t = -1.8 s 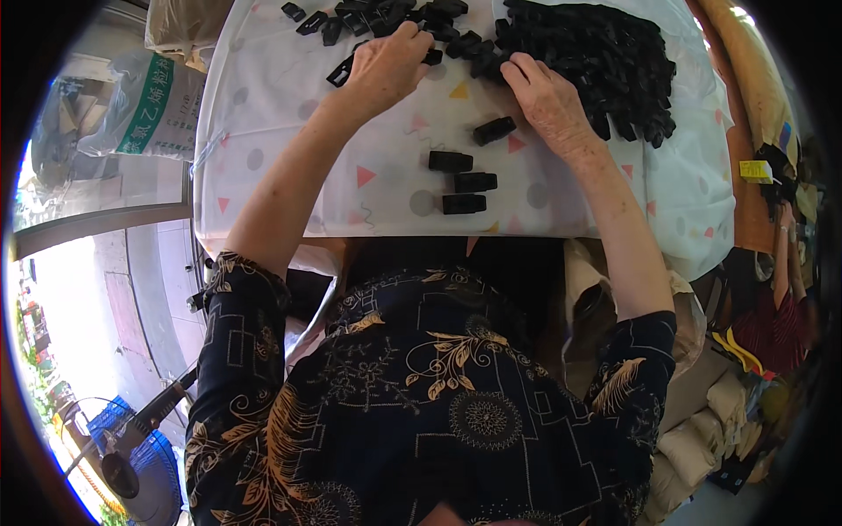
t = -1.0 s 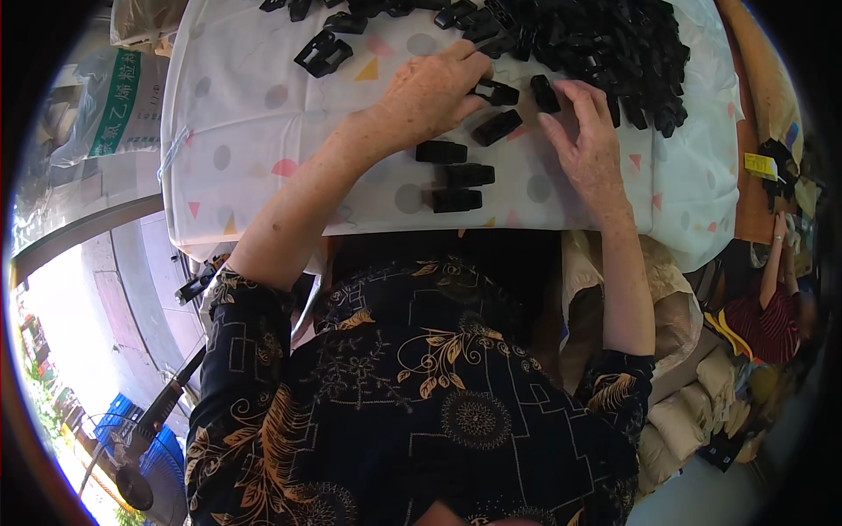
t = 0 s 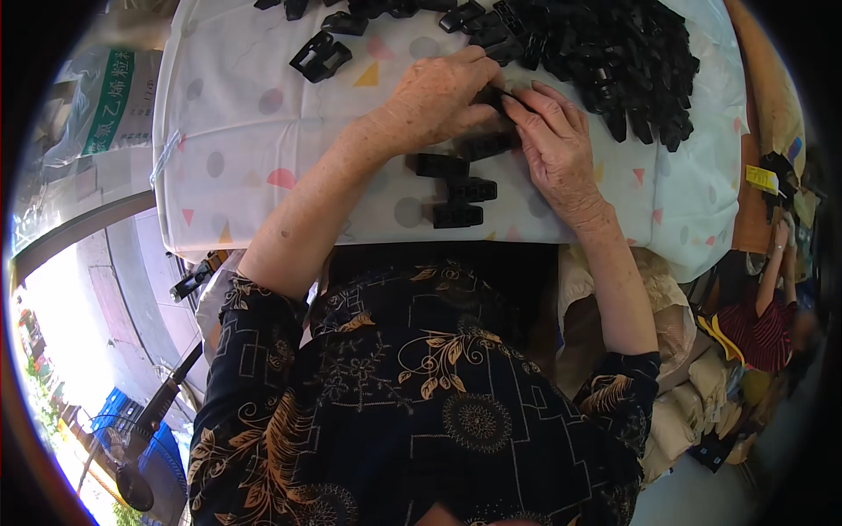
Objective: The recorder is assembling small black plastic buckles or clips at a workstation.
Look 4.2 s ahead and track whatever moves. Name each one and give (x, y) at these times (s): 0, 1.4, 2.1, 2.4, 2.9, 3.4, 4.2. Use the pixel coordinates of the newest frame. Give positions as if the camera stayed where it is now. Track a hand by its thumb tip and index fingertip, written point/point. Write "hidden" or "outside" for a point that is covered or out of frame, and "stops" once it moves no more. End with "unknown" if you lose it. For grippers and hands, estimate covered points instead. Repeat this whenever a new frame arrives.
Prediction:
black plastic buckle frame: (495, 97) (492, 145) stops
black plastic buckle frame: hidden (479, 103) (468, 82) (475, 83) (489, 92) (483, 98) (471, 132)
black plastic buckle insert: hidden (535, 74) (499, 93) hidden hidden hidden hidden
left hand: (486, 108)/(493, 82) (462, 79)/(484, 64) (473, 99)/(482, 70) (486, 108)/(486, 79) (473, 89)/(477, 62) (476, 98)/(475, 65) (426, 32)/(415, 13)
right hand: (522, 125)/(508, 102) (543, 87)/(546, 66) (518, 101)/(507, 85) (529, 109)/(516, 88) (529, 98)/(501, 68) (520, 106)/(497, 73) (530, 63)/(541, 45)

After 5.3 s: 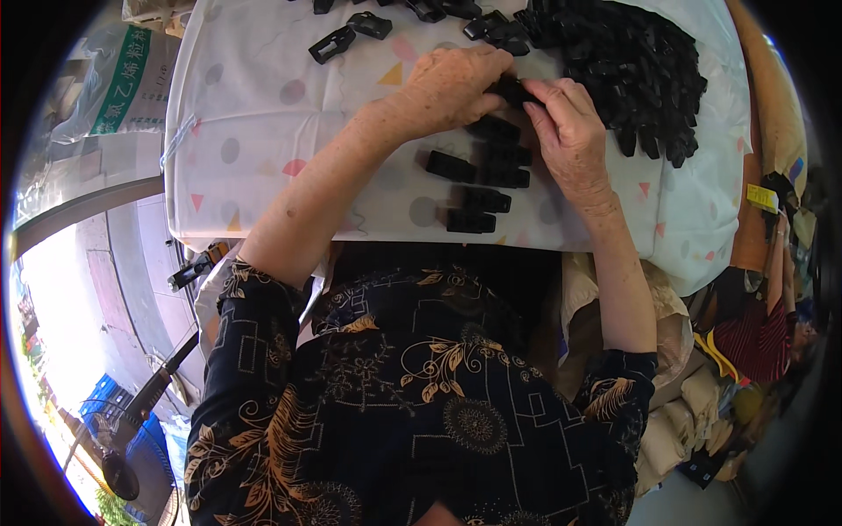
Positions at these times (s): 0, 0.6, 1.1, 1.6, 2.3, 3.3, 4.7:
black plastic buckle frame: (508, 89) (504, 105) (512, 113) (512, 113) (512, 113) hidden hidden
black plastic buckle frame: (331, 45) (331, 45) (419, 57) (498, 72) (492, 74) (507, 90) hidden
black plastic buckle insert: hidden hidden (525, 55) (543, 59) (512, 81) hidden hidden
handful of black buckles: hidden hidden hidden hidden hidden (485, 144) (235, 214)
left hand: (496, 97)/(504, 73) (486, 113)/(488, 84) (434, 65)/(420, 34) (478, 74)/(491, 55) (483, 81)/(484, 60) (488, 187)/(494, 135) (237, 220)/(230, 208)
right hand: (531, 102)/(529, 82) (532, 115)/(517, 86) (535, 61)/(535, 43) (544, 74)/(542, 53) (526, 100)/(512, 66) (492, 118)/(488, 84) (246, 205)/(233, 191)

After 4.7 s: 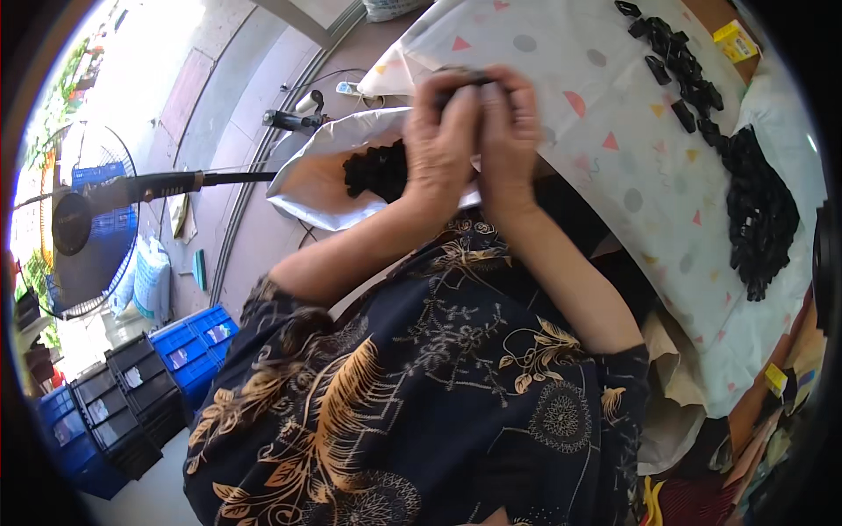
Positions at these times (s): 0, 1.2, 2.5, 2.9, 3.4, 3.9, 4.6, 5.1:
white woven sack: (349, 171) (406, 184) (543, 120) stops
pile of black buckle frames: (682, 72) (682, 72) (670, 88) (660, 83) stops
black plastic buckle frame: hidden hidden hidden (717, 132) (709, 174) (714, 206) (696, 207) (694, 206)
black plastic buckle insert: hidden hidden hidden hidden (702, 140) (695, 218) stops
left hand: (471, 92)/(467, 80) (378, 75)/(382, 67) (629, 44)/(626, 33) (691, 121)/(702, 115) (674, 163)/(689, 165) (674, 209)/(693, 195) (648, 205)/(669, 188) (648, 201)/(666, 186)
right hand: (483, 90)/(480, 71) (484, 140)/(469, 129) (671, 109)/(686, 92) (699, 174)/(707, 158) (702, 157)/(706, 136) (695, 227)/(705, 215) (707, 242)/(712, 218) (694, 232)/(703, 210)

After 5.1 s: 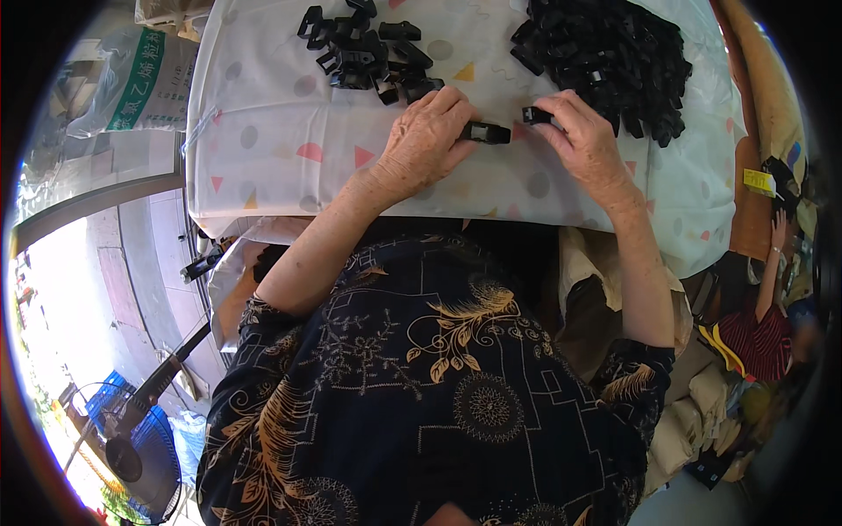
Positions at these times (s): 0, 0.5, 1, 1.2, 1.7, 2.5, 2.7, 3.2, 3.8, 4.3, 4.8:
black plastic buckle frame: (485, 133) (460, 125) (468, 124) (475, 151) stops
black plastic buckle insert: (538, 116) (490, 132) hidden hidden hidden hidden hidden hidden hidden hidden hidden
black plastic buckle frame: hidden hidden hidden hidden (462, 109) (497, 104) (486, 99) (485, 97) (476, 97) (480, 129) (480, 129)
black plastic buckle insert: hidden hidden hidden (523, 56) (510, 81) (535, 98) (533, 104) (542, 100) (509, 112) hidden hidden
black plastic buckle frame: hidden hidden hidden hidden hidden (423, 67) (423, 67) (423, 67) (423, 67) (423, 67) (458, 81)
left hand: (467, 145)/(474, 117) (465, 150)/(472, 120) (452, 134)/(446, 112) (416, 100)/(409, 87) (425, 105)/(438, 98) (473, 109)/(485, 97) (477, 109)/(480, 85) (483, 118)/(486, 94) (482, 123)/(483, 97) (466, 111)/(460, 86) (457, 72)/(442, 63)
right hand: (543, 133)/(533, 105) (506, 146)/(492, 124) (512, 131)/(502, 105) (529, 74)/(525, 56) (523, 89)/(518, 68) (537, 107)/(541, 85) (538, 110)/(541, 91) (546, 111)/(544, 89) (523, 128)/(507, 102) (555, 95)/(557, 72) (570, 70)/(570, 58)

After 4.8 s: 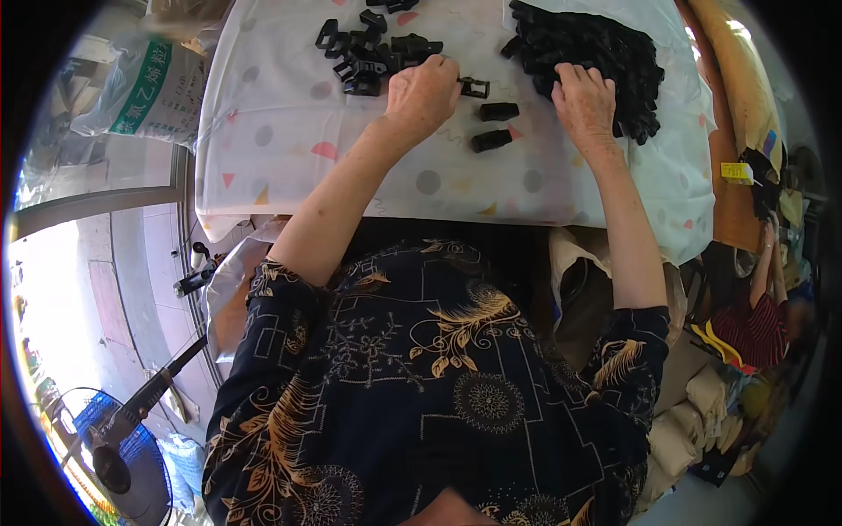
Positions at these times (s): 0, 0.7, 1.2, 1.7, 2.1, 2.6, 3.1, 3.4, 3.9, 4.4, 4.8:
black plastic buckle frame: (471, 88) (506, 90) (495, 88) (484, 95) (482, 123) stops
black plastic buckle insert: (546, 87) (535, 124) (505, 108) hidden hidden hidden hidden hidden hidden hidden hidden
black plastic buckle frame: hidden hidden hidden hidden hidden (475, 83) (493, 82) (489, 84) (485, 85) (475, 82) (490, 91)
black plastic buckle insert: hidden hidden hidden hidden hidden (536, 109) (538, 117) (541, 125) (518, 103) (495, 106) hidden
left hand: (463, 86)/(449, 78) (476, 101)/(492, 86) (479, 115)/(482, 92) (467, 106)/(473, 86) (453, 132)/(455, 112) (451, 96)/(452, 93) (466, 115)/(470, 93) (464, 115)/(472, 93) (469, 117)/(473, 92) (474, 118)/(474, 95) (468, 105)/(466, 85)
right hand: (562, 85)/(562, 74) (543, 136)/(539, 114) (513, 116)/(504, 95) (509, 121)/(487, 94) (524, 113)/(514, 91) (543, 120)/(543, 105) (544, 131)/(540, 103) (558, 131)/(542, 105) (525, 120)/(520, 95) (511, 119)/(496, 91) (503, 115)/(493, 84)

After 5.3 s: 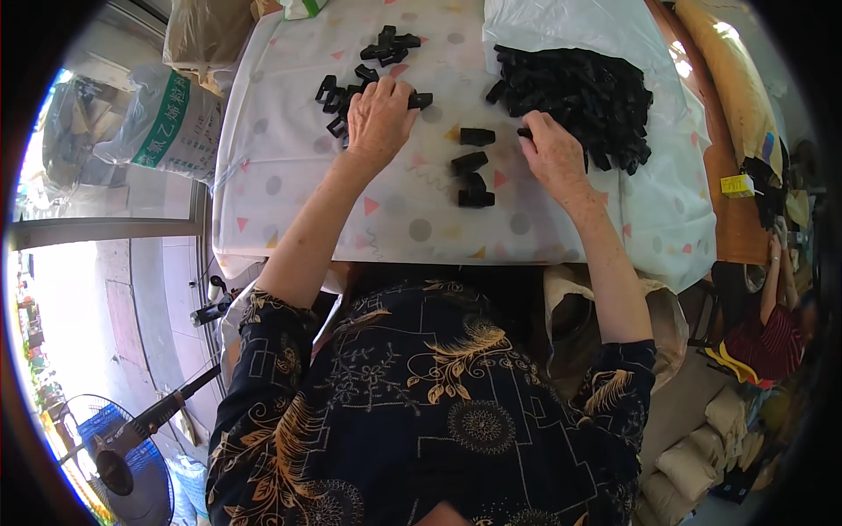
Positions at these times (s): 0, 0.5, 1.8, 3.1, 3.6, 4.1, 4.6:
black plastic buckle frame: (418, 100) (451, 98) (455, 120) (463, 120) (463, 120) hidden hidden
black plastic buckle insert: (526, 133) (490, 140) (477, 128) hidden hidden hidden hidden
black plastic buckle frame: hidden (398, 87) (398, 87) (447, 97) (448, 95) hidden hidden
handful of black buckles: hidden hidden hidden hidden hidden (478, 149) (445, 147)
left hand: (413, 111)/(406, 97) (446, 113)/(440, 97) (460, 138)/(461, 113) (446, 120)/(447, 102) (449, 111)/(445, 86) (487, 193)/(484, 158) (447, 183)/(448, 149)
right hand: (527, 137)/(527, 124) (491, 145)/(492, 131) (496, 140)/(477, 119) (481, 110)/(465, 99) (467, 104)/(458, 94) (480, 124)/(482, 109) (451, 136)/(446, 107)

